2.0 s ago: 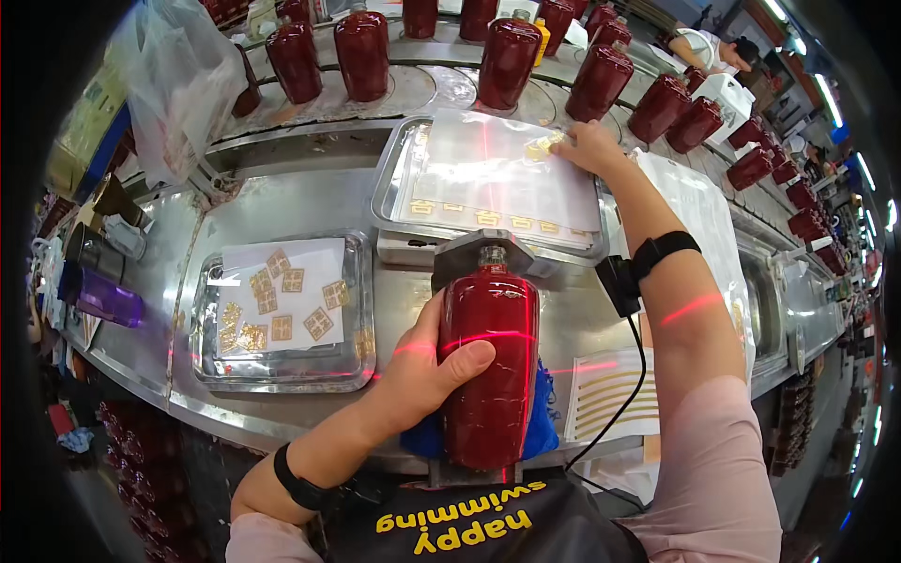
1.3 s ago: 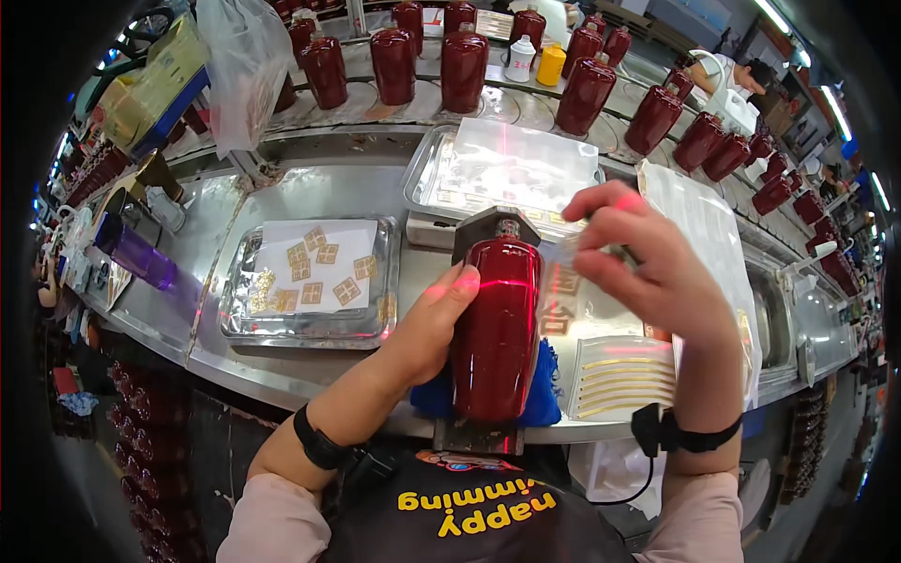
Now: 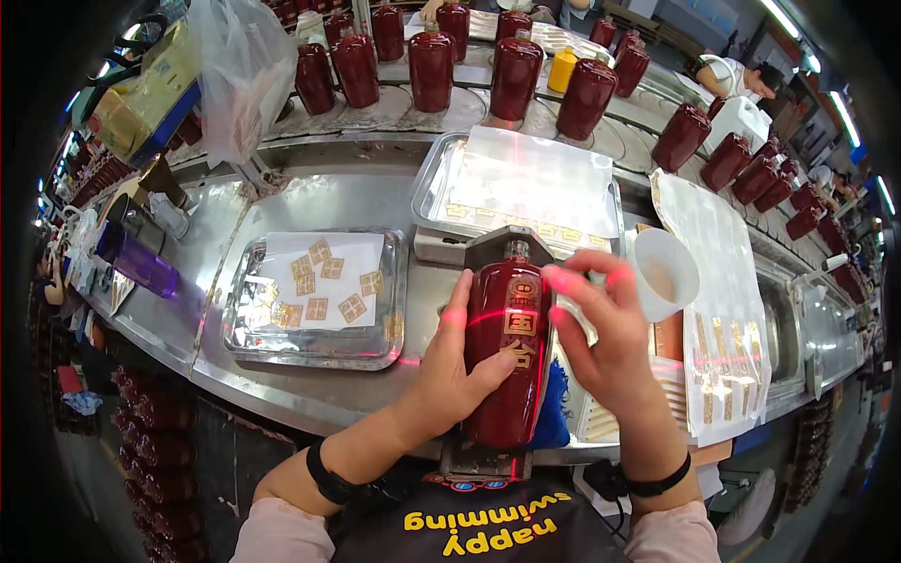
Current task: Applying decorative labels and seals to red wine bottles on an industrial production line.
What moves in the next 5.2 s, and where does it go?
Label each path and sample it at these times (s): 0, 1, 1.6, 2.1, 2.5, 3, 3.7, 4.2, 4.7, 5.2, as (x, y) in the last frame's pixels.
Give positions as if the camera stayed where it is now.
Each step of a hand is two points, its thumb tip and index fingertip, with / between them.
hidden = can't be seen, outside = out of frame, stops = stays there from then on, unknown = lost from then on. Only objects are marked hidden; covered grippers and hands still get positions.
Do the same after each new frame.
dark red bottle: (505, 349) (504, 346) (503, 342) (501, 337) (498, 329) (496, 322) (494, 321) (493, 325) (496, 318) (494, 318)
gold Chinese character decal: (521, 322) (519, 317) (517, 312) (514, 307) (511, 302) (509, 283) stops
green squeegee card: hidden hidden hidden hidden hidden (559, 278) (564, 291) (555, 284) (556, 287) (511, 307)
left hand: (512, 357)/(465, 274) (508, 348)/(462, 273) (496, 323)/(471, 269) (499, 294)/(474, 253) (496, 294)/(473, 250) (497, 305)/(474, 229) (493, 259)/(498, 241) (494, 257)/(496, 241) (491, 289)/(497, 251) (460, 257)/(465, 212)
right hand: (555, 312)/(553, 271) (540, 328)/(540, 279) (534, 351)/(532, 306) (530, 350)/(526, 301) (541, 329)/(549, 274) (553, 251)/(555, 237) (563, 272)/(569, 252) (554, 262)/(557, 244) (553, 264)/(556, 252) (536, 322)/(519, 302)

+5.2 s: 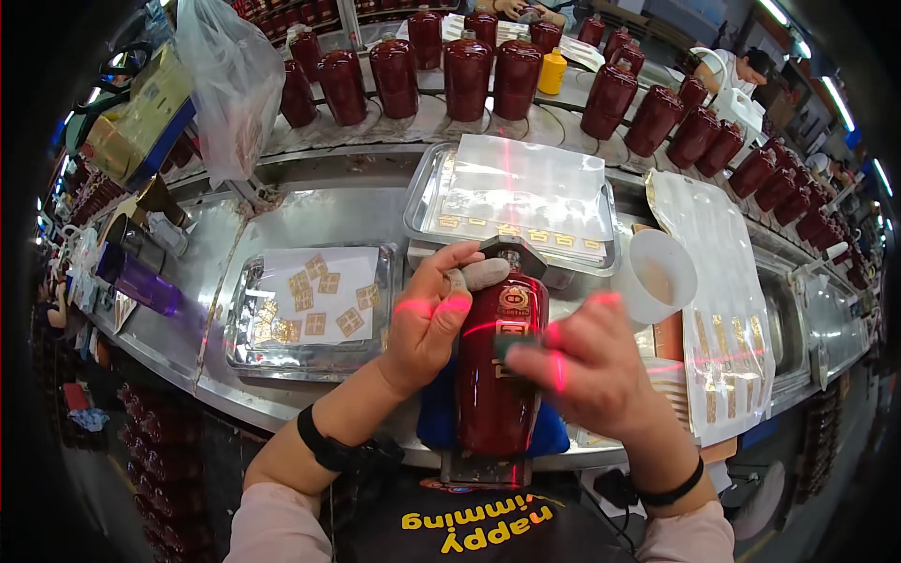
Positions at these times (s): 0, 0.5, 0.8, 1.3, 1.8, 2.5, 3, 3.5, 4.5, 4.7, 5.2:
green squeegee card: (518, 348) (582, 346) (557, 338) (570, 338) (571, 310) (559, 303) (560, 302) (559, 302) (567, 308) (577, 310) (498, 405)
left hand: (463, 295)/(468, 242) (493, 362)/(500, 315) (496, 374)/(501, 327) (530, 363)/(536, 303) (478, 341)/(481, 297) (504, 299)/(491, 266) (501, 298)/(489, 266) (510, 359)/(509, 319) (487, 352)/(495, 327) (482, 347)/(489, 323) (457, 342)/(464, 313)
right hand: (544, 360)/(525, 344) (570, 346)/(573, 327) (560, 316)/(557, 313) (572, 316)/(571, 313) (568, 298)/(567, 278) (530, 305)/(536, 272) (532, 302)/(535, 271) (528, 303)/(534, 275) (571, 321)/(565, 295) (572, 323)/(567, 299) (529, 427)/(506, 411)

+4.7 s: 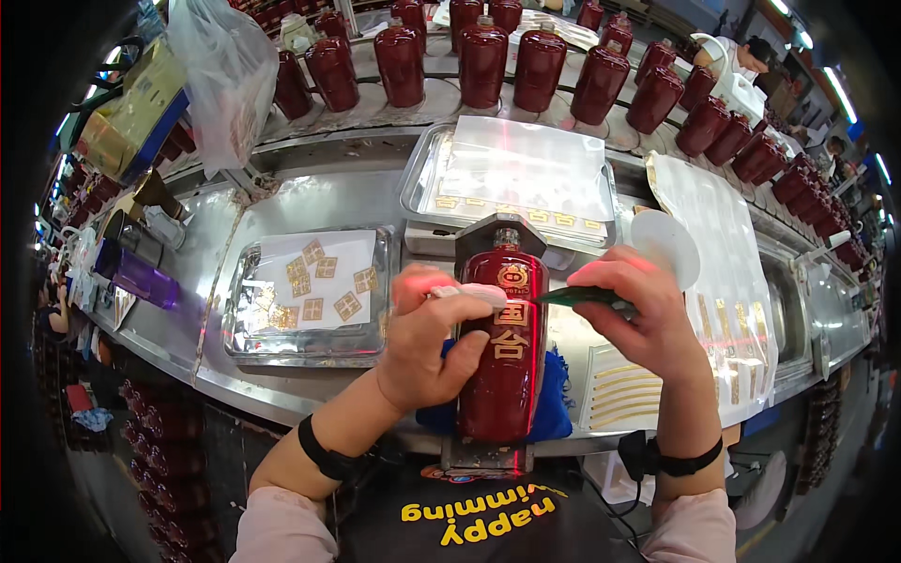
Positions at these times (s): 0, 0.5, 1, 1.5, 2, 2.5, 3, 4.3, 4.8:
green squeegee card: (580, 297) (500, 395) (568, 331) (550, 328) (515, 355) (556, 333) (556, 334) (555, 345) (549, 261)
left hand: (482, 335)/(490, 310) (457, 330)/(464, 300) (483, 378)/(482, 330) (490, 395)/(494, 347) (464, 321)/(462, 290) (498, 365)/(508, 323) (503, 400)/(521, 345) (486, 386)/(486, 334) (466, 387)/(457, 344)
right hand: (575, 310)/(571, 286) (531, 418)/(508, 401) (567, 315)/(569, 306) (555, 310)/(553, 302) (544, 370)/(541, 351) (566, 311)/(558, 304) (567, 316)/(557, 307) (565, 322)/(555, 317) (529, 272)/(537, 252)

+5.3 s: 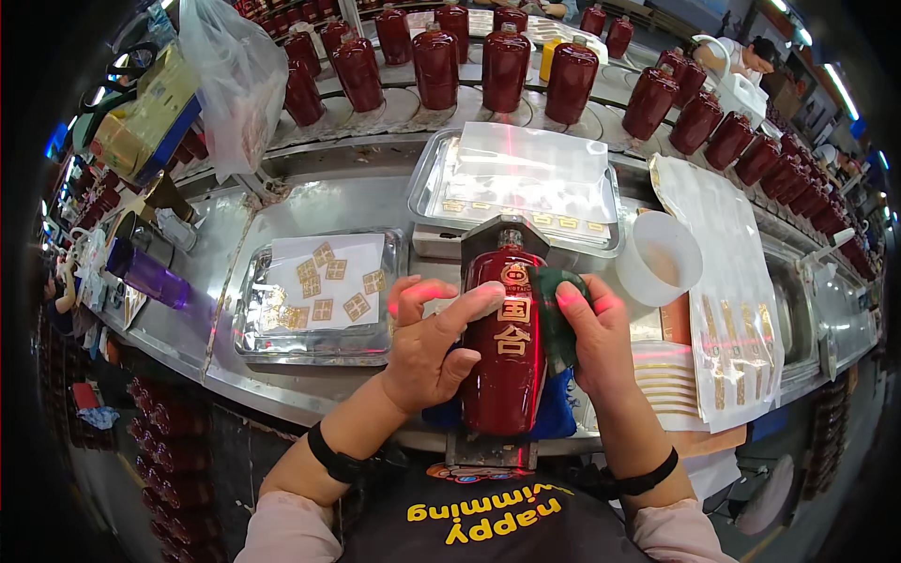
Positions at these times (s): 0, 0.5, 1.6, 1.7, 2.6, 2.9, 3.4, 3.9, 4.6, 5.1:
dark red bottle: (504, 339) (504, 339) (487, 335) (484, 332) (420, 323) (414, 317) (410, 316) (413, 316) stops
gold Chinese character decal: (514, 310) (514, 310) (501, 304) (498, 300) (519, 304) stops
green squeegee card: (556, 310) (553, 315) (576, 395) (646, 365) hidden hidden hidden hidden hidden hidden
left hand: (489, 360)/(491, 291) (502, 368)/(529, 318) (456, 334)/(451, 279) (454, 358)/(450, 300) (389, 365)/(399, 317) (376, 359)/(390, 315) (380, 359)/(392, 316) (376, 357)/(392, 317) (382, 359)/(389, 316) (384, 359)/(399, 318)
right hand: (562, 287)/(553, 288) (563, 293)/(547, 289) (574, 417)/(572, 382) (645, 381)/(646, 347) (767, 395)/(766, 380) (766, 393)/(771, 366) (768, 363)/(774, 356) (770, 357)/(774, 355) (772, 360)/(776, 356) (772, 371)/(775, 361)

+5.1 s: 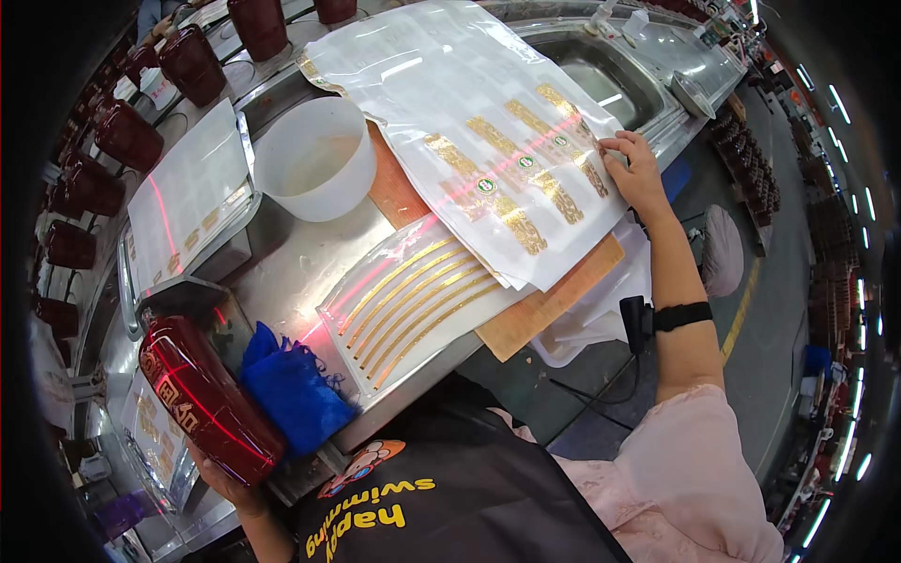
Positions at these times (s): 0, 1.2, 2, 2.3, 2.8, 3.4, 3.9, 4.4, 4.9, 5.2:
dark red bottle: (206, 400) (209, 397) (223, 403) (226, 405) (217, 396) (204, 405) stops
gold band decal with green seal: (584, 129) (590, 119) (475, 68) (460, 73) (434, 58) (200, 441) (255, 398) (257, 397) (250, 403) (251, 403)
left hand: (200, 461)/(194, 414) (203, 461)/(195, 411) (217, 467)/(202, 414) (218, 468)/(207, 410) (201, 456)/(191, 406) (201, 491)/(201, 463) (218, 437)/(223, 442) (217, 434)/(220, 442) stops
right hand: (607, 158)/(604, 144) (597, 88)/(603, 99) (490, 70)/(500, 66) (479, 77)/(492, 74) (431, 34)/(442, 24) (163, 459)/(147, 453) (273, 375)/(281, 358) (276, 369)/(286, 352) (258, 387)/(243, 339) (248, 411)/(238, 339)

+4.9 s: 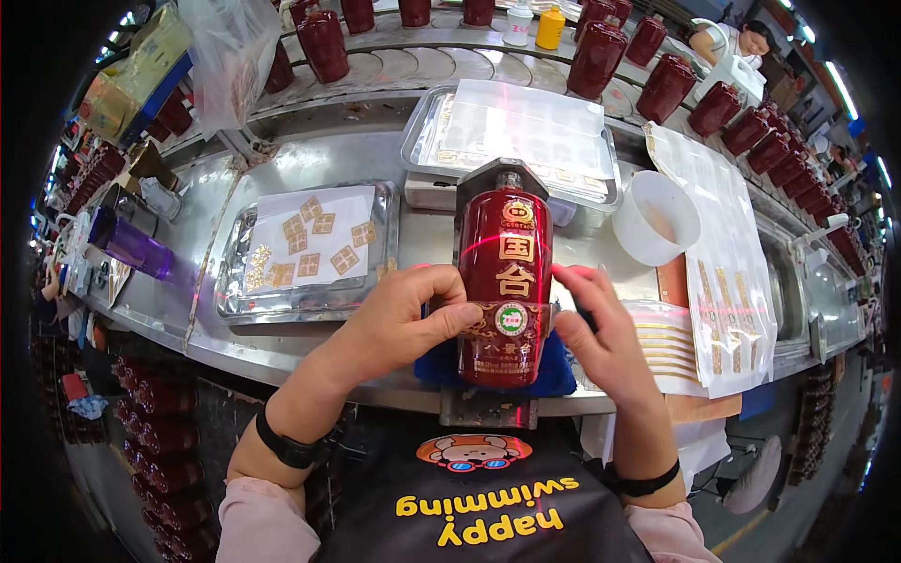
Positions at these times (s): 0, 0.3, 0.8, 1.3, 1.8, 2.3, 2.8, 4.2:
gold Chinese character decal: (517, 246) (517, 246) (517, 246) (517, 246) (517, 246) (517, 246) (517, 246) (537, 252)
green squeegee card: hidden hidden hidden hidden (521, 360) (549, 340) (511, 370) hidden
gold band decal with green seal: (511, 320) (512, 320) (512, 319) (511, 320) (510, 319) (508, 318) (509, 317) (538, 319)
left hand: (477, 314)/(447, 320) (478, 316)/(447, 318) (470, 310)/(449, 265) (485, 322)/(453, 265) (484, 317)/(455, 262) (482, 319)/(453, 263) (473, 387)/(445, 270) (509, 391)/(473, 309)
right hand: (558, 316)/(560, 275) (533, 324)/(546, 270) (536, 325)/(543, 273) (534, 328)/(543, 271) (554, 377)/(544, 358) (564, 330)/(570, 315) (541, 395)/(535, 373) (533, 368)/(537, 314)

